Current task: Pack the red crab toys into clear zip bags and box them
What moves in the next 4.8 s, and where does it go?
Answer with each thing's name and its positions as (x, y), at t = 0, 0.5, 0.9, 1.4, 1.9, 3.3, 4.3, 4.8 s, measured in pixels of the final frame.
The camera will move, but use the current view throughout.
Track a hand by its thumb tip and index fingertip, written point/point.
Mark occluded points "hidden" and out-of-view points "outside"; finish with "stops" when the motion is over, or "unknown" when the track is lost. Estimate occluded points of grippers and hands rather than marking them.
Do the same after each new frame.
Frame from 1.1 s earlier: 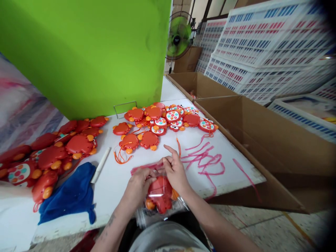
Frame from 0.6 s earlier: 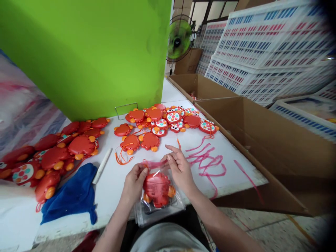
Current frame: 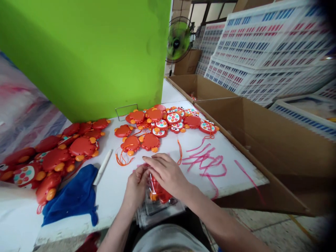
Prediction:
red crab toy in clear zip bag: (160, 189) (162, 189) (161, 180) (161, 181) (160, 180) hidden hidden hidden
red crab toy: (176, 127) (176, 127) (176, 127) (176, 127) (176, 127) (176, 127) (177, 135) (175, 138)
thin pink plastic strip: (178, 156) (192, 150) (201, 146) (197, 143) (208, 137) (207, 137) hidden hidden
left hand: (150, 171)/(152, 169) (153, 171)/(159, 171) (150, 168)/(151, 166) (149, 169)/(151, 171) (149, 169)/(151, 171) (148, 168)/(150, 177) (148, 169)/(149, 179) (148, 169)/(150, 180)
right hand: (152, 168)/(144, 159) (158, 161)/(150, 154) (204, 142)/(200, 137) (199, 140)/(195, 140) (210, 138)/(204, 132) unknown

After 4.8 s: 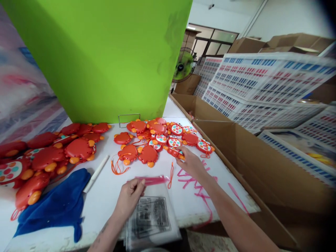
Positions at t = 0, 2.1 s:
red crab toy: (175, 152) (153, 170)
right hand: (179, 158)/(177, 150) (155, 179)/(157, 168)

